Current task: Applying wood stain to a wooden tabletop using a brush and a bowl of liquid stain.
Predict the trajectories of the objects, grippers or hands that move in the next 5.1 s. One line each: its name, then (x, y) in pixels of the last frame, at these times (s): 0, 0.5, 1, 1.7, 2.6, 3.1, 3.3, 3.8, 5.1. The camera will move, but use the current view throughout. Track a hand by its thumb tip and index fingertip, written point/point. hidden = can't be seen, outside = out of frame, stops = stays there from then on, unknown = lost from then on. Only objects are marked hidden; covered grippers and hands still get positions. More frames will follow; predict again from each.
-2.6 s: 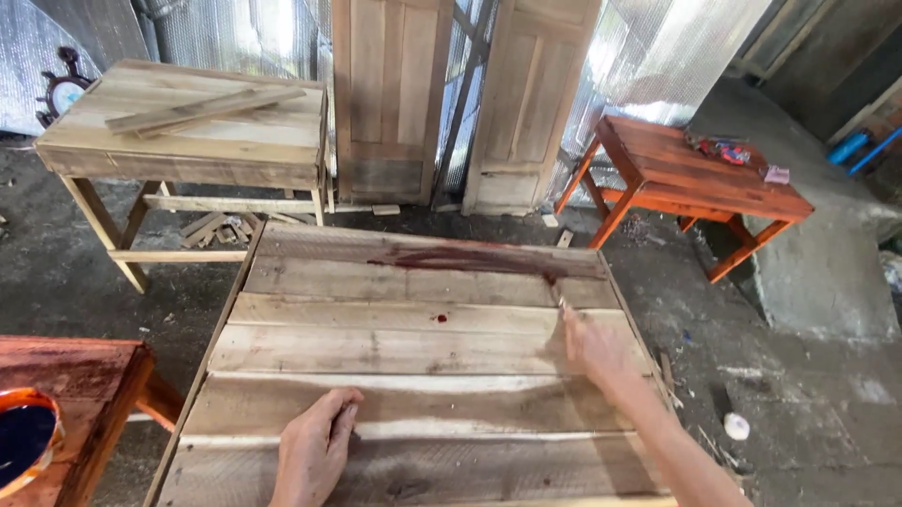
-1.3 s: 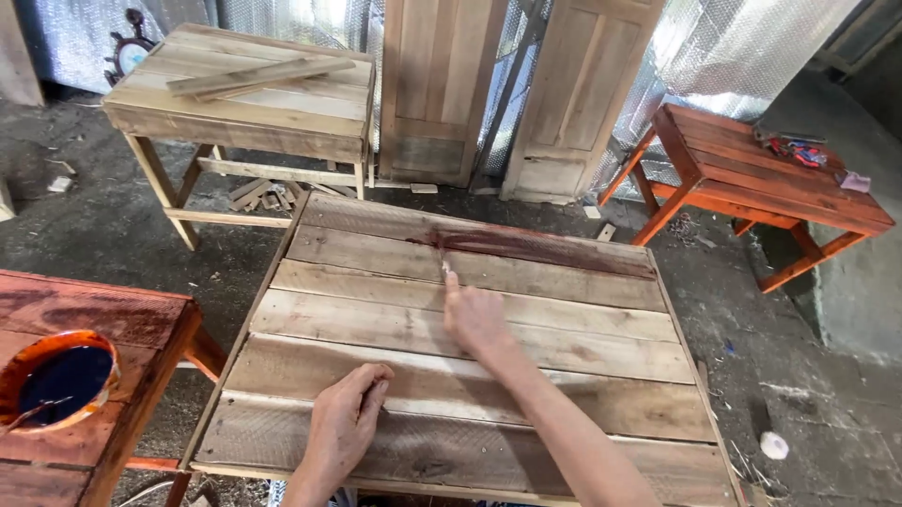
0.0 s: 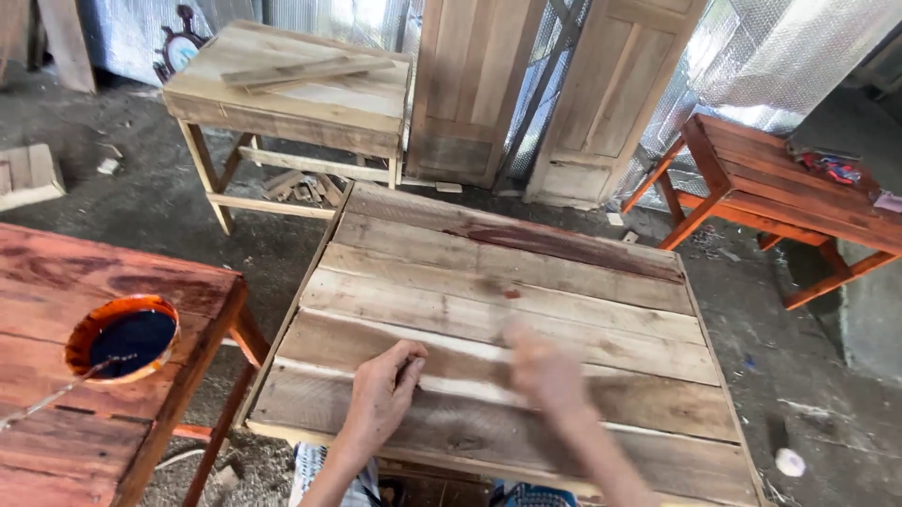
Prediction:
orange bowl of stain: (124, 339) (124, 339) (124, 339) (129, 337) (161, 311) (363, 296) (383, 294) stops
small toothbrush-like stain brush: (505, 313) (432, 256) (406, 257) (573, 279) (483, 276) (449, 288) (416, 294) (418, 306) (431, 299)
metal spoon: (59, 393) (59, 393) (59, 393) (59, 393) (57, 353) (294, 307) (322, 299) (326, 300) (350, 299)
left hand: (420, 363)/(426, 361) (412, 362)/(421, 358) (404, 366)/(412, 365) (113, 371)/(107, 392) (136, 335)/(114, 359) (343, 318)/(336, 313) (364, 315)/(358, 303) (361, 315)/(354, 306) (345, 306)/(345, 300)
right hand: (532, 352)/(506, 321) (446, 284)/(442, 279) (425, 285)/(417, 271) (580, 314)/(579, 299) (497, 309)/(498, 308) (497, 315)/(472, 298) (457, 312)/(437, 299) (450, 304)/(437, 317) (469, 311)/(452, 299)

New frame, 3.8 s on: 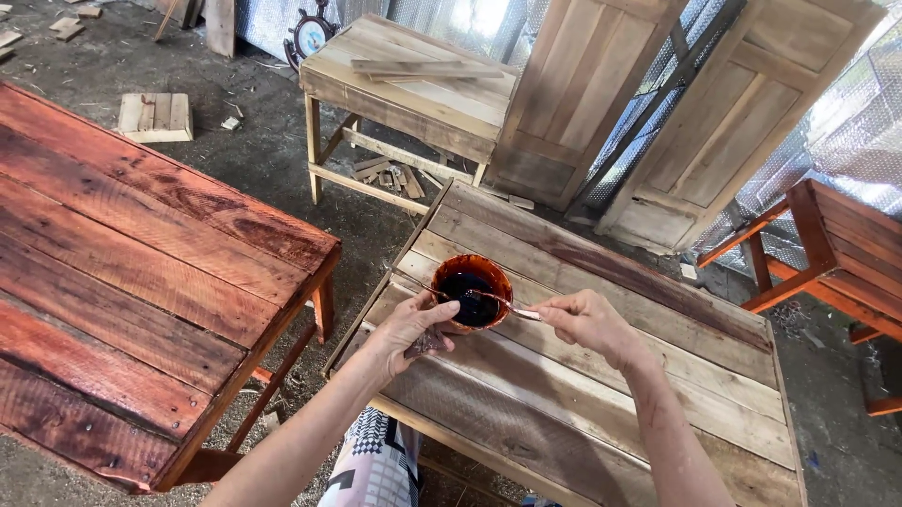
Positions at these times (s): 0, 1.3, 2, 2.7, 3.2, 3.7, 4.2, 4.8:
small toothbrush-like stain brush: (512, 308) (533, 304) (529, 306) (538, 324) (524, 241) (577, 261) (614, 271) (568, 250)
metal spoon: (420, 284) (450, 288) (439, 294) (442, 291) (418, 279) stops
left hand: (458, 304)/(448, 295) (450, 292)/(451, 286) (435, 284)/(434, 288) (436, 284)/(432, 285) (439, 307)/(403, 263) (399, 314)/(369, 277) (399, 312)/(372, 275) (401, 313)/(376, 276)
right hand: (543, 314)/(528, 323) (569, 324)/(552, 308) (560, 335)/(546, 320) (565, 349)/(556, 337) (541, 263)/(533, 252) (589, 282)/(575, 296) (613, 295)/(608, 308) (574, 265)/(570, 291)

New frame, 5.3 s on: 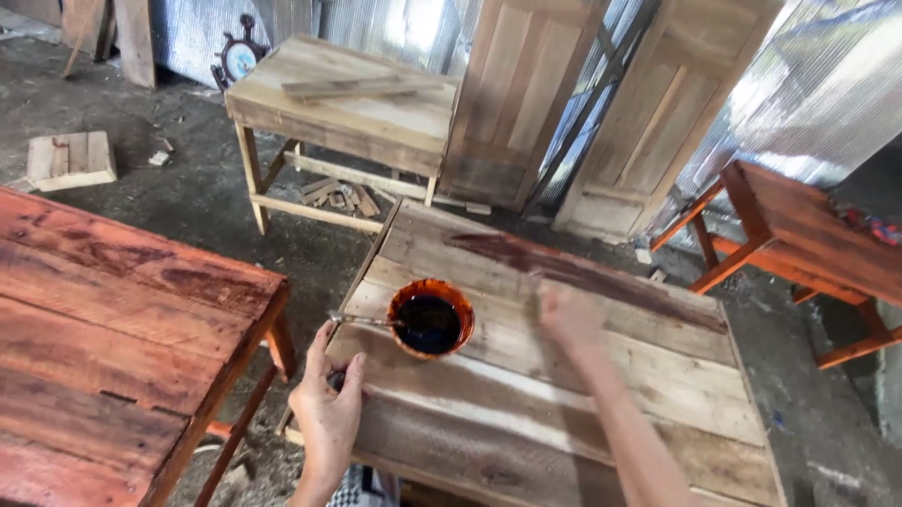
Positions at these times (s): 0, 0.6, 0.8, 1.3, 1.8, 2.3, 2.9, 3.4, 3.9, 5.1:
small toothbrush-like stain brush: (534, 276) (534, 286) (571, 277) (646, 299) (643, 306) (469, 264) (486, 248) (499, 246) (514, 254) (619, 290)
right hand: (529, 286)/(548, 324) (537, 300)/(551, 324) (578, 305)/(577, 303) (642, 320)/(636, 339) (644, 331)/(638, 342) (487, 287)/(477, 276) (491, 253)/(493, 259) (511, 269)/(508, 258) (524, 280)/(524, 265) (624, 310)/(629, 314)

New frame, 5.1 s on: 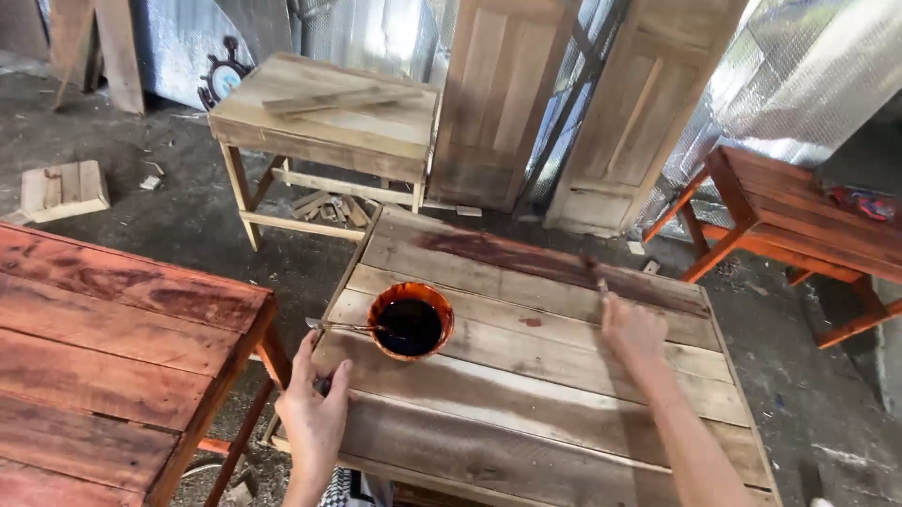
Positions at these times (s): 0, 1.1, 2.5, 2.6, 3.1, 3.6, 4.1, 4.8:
small toothbrush-like stain brush: (600, 283) (444, 323) (471, 306) (472, 311) (489, 335) (492, 336) (435, 243) (454, 247)
right hand: (606, 302)/(612, 307) (477, 331)/(465, 328) (508, 306)/(490, 307) (509, 313)/(493, 316) (524, 340)/(505, 341) (531, 339)/(512, 339) (456, 258)/(447, 252) (470, 262)/(463, 259)

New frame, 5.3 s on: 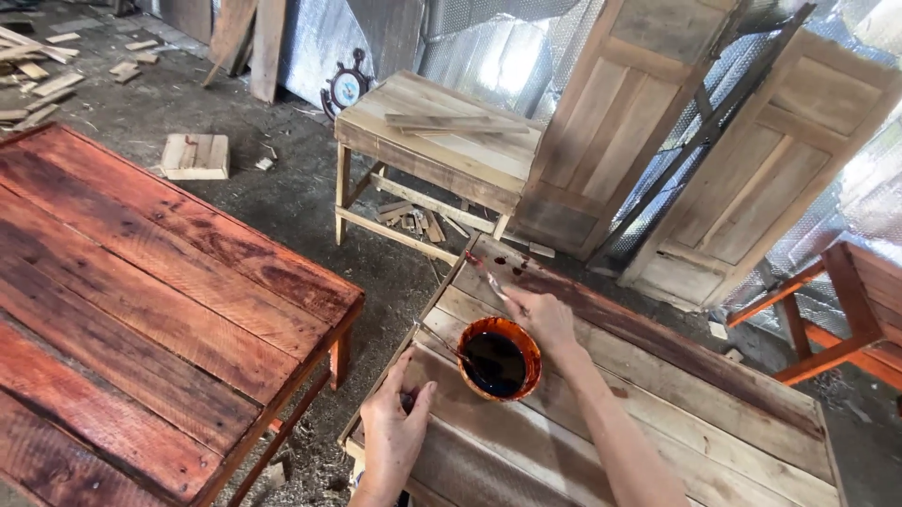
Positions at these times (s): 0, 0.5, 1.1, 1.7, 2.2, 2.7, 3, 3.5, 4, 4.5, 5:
small toothbrush-like stain brush: (492, 282) (494, 275) (509, 257) (504, 272) (522, 275) (522, 287) (527, 294) (521, 303) (524, 297) (522, 274) (537, 285)
right hand: (507, 302)/(501, 292) (501, 284)/(501, 312) (528, 269)/(530, 294) (517, 291)/(512, 277) (535, 296)/(532, 294) (535, 319)/(538, 311) (549, 326)/(554, 343) (535, 323)/(539, 331) (536, 323)/(539, 320) (534, 295)/(533, 289) (550, 309)/(552, 305)

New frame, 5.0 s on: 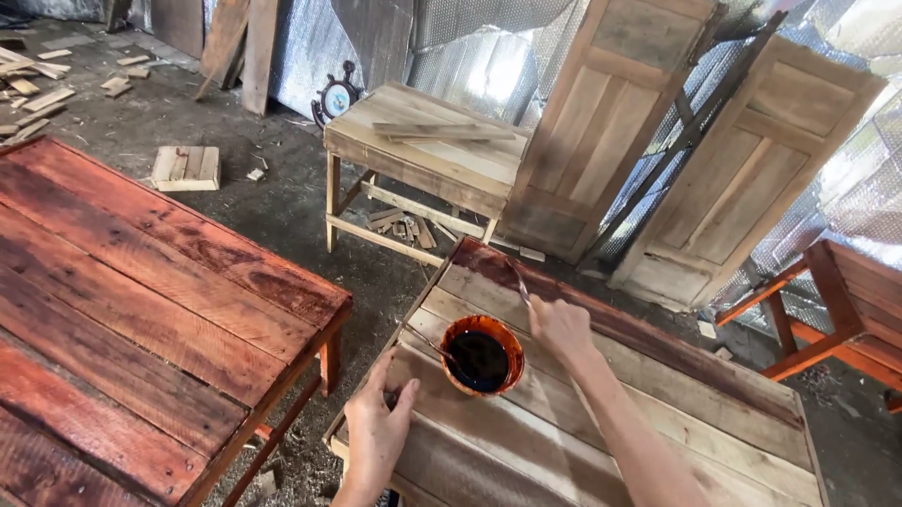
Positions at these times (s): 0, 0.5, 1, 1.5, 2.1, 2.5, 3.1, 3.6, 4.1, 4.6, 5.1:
small toothbrush-like stain brush: (520, 284) (532, 293) (485, 282) (484, 274) (508, 275) (500, 281) (494, 285) (510, 301) (525, 309) (528, 293) (634, 354)
right hand: (534, 308)/(536, 304) (544, 310)/(544, 310) (503, 300)/(500, 292) (501, 295)/(502, 292) (518, 289)/(523, 293) (515, 295)/(519, 302) (512, 295)/(515, 314) (527, 329)/(522, 313) (540, 341)/(541, 326) (530, 314)/(538, 314) (644, 380)/(634, 402)

